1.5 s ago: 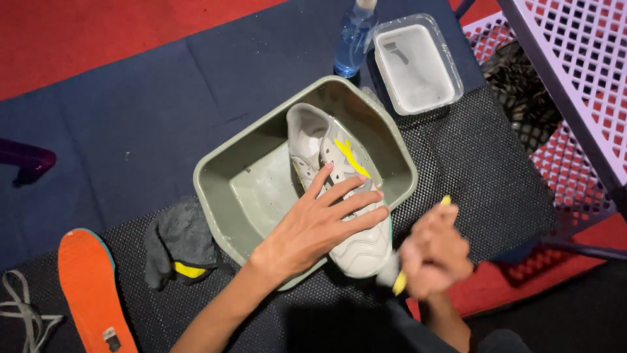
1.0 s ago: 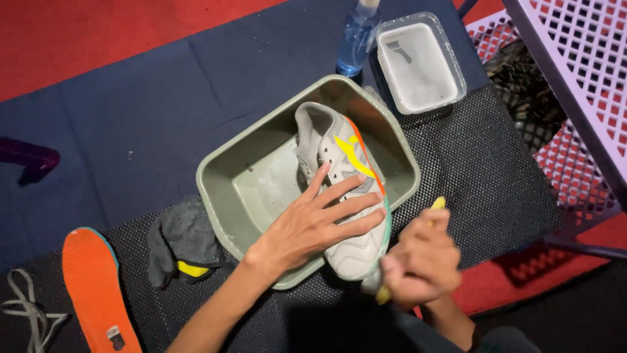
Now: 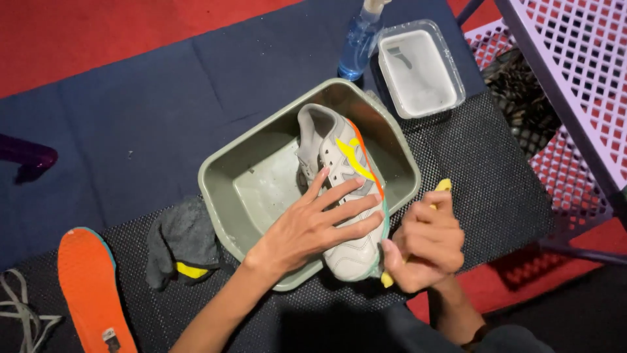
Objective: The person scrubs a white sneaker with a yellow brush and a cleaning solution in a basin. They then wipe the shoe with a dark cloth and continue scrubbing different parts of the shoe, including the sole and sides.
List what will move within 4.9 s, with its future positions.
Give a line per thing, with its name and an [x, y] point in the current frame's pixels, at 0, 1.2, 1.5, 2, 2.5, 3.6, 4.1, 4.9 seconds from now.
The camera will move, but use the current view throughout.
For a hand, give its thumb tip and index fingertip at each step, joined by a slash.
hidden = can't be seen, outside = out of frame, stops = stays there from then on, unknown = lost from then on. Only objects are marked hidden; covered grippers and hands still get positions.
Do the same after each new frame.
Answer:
white sneaker: [346, 190] [344, 191] [346, 193] [344, 198] [328, 208] stops
yellow brush: [413, 235] [415, 227] [425, 197] [420, 201] [444, 207] [390, 208] [379, 213] [383, 197]
left hand: [347, 230]/[379, 214] [345, 230]/[377, 215] [347, 231]/[378, 216] [346, 232]/[368, 224] [326, 253]/[351, 228] [326, 248]/[350, 226] [326, 246]/[341, 226] [326, 249]/[349, 224]
right hand: [386, 243]/[398, 260] [399, 235]/[410, 251] [409, 192]/[421, 211] [415, 178]/[421, 194] [439, 181]/[440, 201] [370, 202]/[387, 210] [350, 227]/[376, 239] [354, 210]/[372, 217]

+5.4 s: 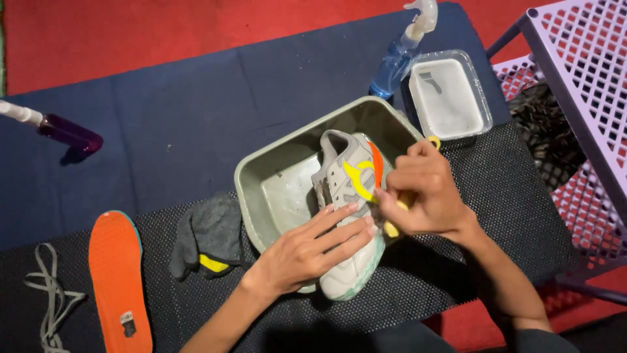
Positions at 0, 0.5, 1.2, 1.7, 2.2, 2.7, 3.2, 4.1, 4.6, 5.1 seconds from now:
white sneaker: [350, 212] [349, 212] [352, 212] [352, 209] [358, 202] [353, 201] stops
yellow brush: [409, 191] [404, 210] [412, 215] [421, 237] [427, 252] [436, 261] [442, 269] [447, 252] [450, 250] [456, 243]
left hand: [343, 251]/[370, 228] [342, 251]/[366, 230] [346, 253]/[372, 231] [349, 250]/[378, 226] [362, 243]/[388, 218] [373, 234]/[384, 209] [339, 243]/[384, 208] [347, 243]/[392, 210] stops
right hand: [383, 193]/[398, 207] [379, 218]/[396, 227] [386, 219]/[404, 228] [400, 232]/[411, 250] [409, 245]/[420, 264] [425, 255]/[438, 277] [419, 268]/[423, 286] [413, 246]/[430, 266] [417, 243]/[433, 266] [426, 233]/[438, 252]

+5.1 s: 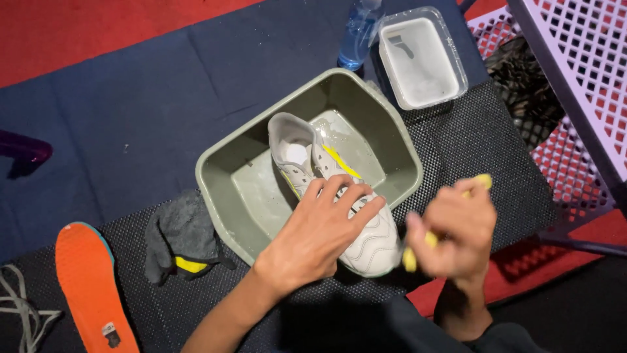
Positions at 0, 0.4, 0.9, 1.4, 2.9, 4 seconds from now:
white sneaker: [334, 193] [333, 192] [340, 189] [346, 190] [348, 190] [342, 190]
yellow brush: [444, 226] [438, 236] [428, 229] [425, 210] [423, 213] [423, 226]
left hand: [331, 235]/[379, 195] [332, 234]/[378, 196] [352, 235]/[379, 207] [349, 236]/[379, 212] [347, 237]/[377, 217] [346, 231]/[379, 208]
right hand: [412, 218]/[426, 237] [405, 233]/[419, 255] [403, 224]/[414, 238] [402, 200]/[415, 216] [394, 215]/[407, 233] [398, 220]/[411, 236]

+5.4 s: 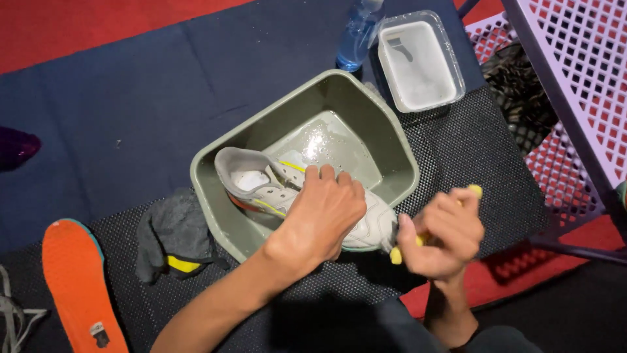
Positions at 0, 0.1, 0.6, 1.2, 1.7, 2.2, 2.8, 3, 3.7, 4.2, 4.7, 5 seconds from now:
white sneaker: [306, 202] [307, 202] [310, 201] [307, 215] [306, 225] [305, 220] [305, 220] [305, 220] [305, 220] [311, 242] [313, 227] [317, 214]
yellow brush: [432, 227] [446, 215] [459, 217] [462, 172] [454, 116] [454, 121] [452, 126] stops
dark gray cloth with yellow patch: [174, 236] [174, 236] [174, 236] [174, 236] [174, 236] [174, 236] [189, 226] [151, 244] [467, 214] [385, 220] [361, 280] [339, 318]
left hand: [319, 218]/[339, 199] [321, 221]/[340, 201] [331, 218]/[339, 199] [318, 242]/[349, 210] [311, 260]/[347, 226] [230, 276]/[235, 221] [174, 266]/[157, 233] [143, 277]/[125, 273] [301, 173]/[281, 143] [290, 166]/[284, 190] [288, 152]/[290, 176] [283, 144]/[285, 169]
right hand: [401, 210]/[416, 244] [418, 197]/[433, 229] [430, 201]/[438, 230] [437, 171]/[443, 155] [456, 128]/[447, 91] [459, 116]/[466, 82] [459, 115]/[483, 85] [481, 113]/[520, 84] [485, 211]/[478, 170] [390, 225]/[390, 184] [367, 321]/[364, 290] outside/[344, 322]

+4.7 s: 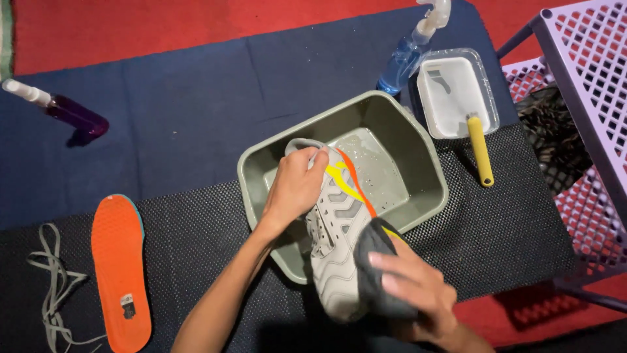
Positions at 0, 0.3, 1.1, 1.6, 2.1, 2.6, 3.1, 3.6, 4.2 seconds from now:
white sneaker: [338, 224] [344, 212] [346, 221] [345, 221] [344, 223] [343, 222] [336, 217] [341, 210] [350, 210]
dark gray cloth with yellow patch: [384, 270] [356, 310] [412, 239] [451, 242] [411, 237] [408, 277] [397, 256] [458, 243] [456, 231]
left hand: [322, 153]/[321, 176] [319, 145]/[316, 169] [331, 149]/[330, 176] [342, 155]/[330, 181] [344, 158]/[328, 180] [346, 158]/[333, 178] [332, 153]/[320, 174] [318, 255]/[342, 151] [359, 214]/[350, 188]
right hand: [385, 310]/[385, 281] [355, 351]/[360, 314] [442, 252]/[418, 218] [480, 251]/[473, 203] [420, 243]/[409, 215] [429, 288]/[404, 263] [417, 256]/[397, 233] [492, 222]/[472, 194] [479, 243]/[481, 214]

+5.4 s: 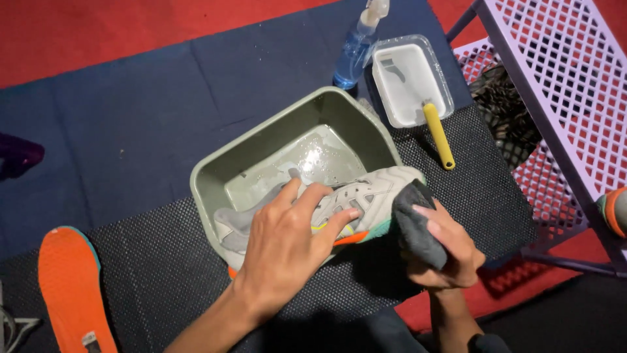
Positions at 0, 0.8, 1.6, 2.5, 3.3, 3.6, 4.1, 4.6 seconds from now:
dark gray cloth with yellow patch: [419, 226] [386, 235] [415, 268] [411, 201] [409, 202] [409, 187] [393, 231] [414, 214]
left hand: [354, 216]/[329, 198] [355, 242]/[327, 175] [333, 227]/[314, 170] [315, 211]/[324, 189] [319, 209]/[324, 188] [321, 211]/[326, 192] [314, 207]/[327, 190] [310, 211]/[323, 204]
right hand: [409, 246]/[433, 226] [409, 235]/[400, 209] [434, 259]/[423, 231] [411, 225]/[396, 200] [409, 215]/[389, 197] [410, 200]/[390, 177] [394, 251]/[373, 222] [414, 228]/[398, 201]

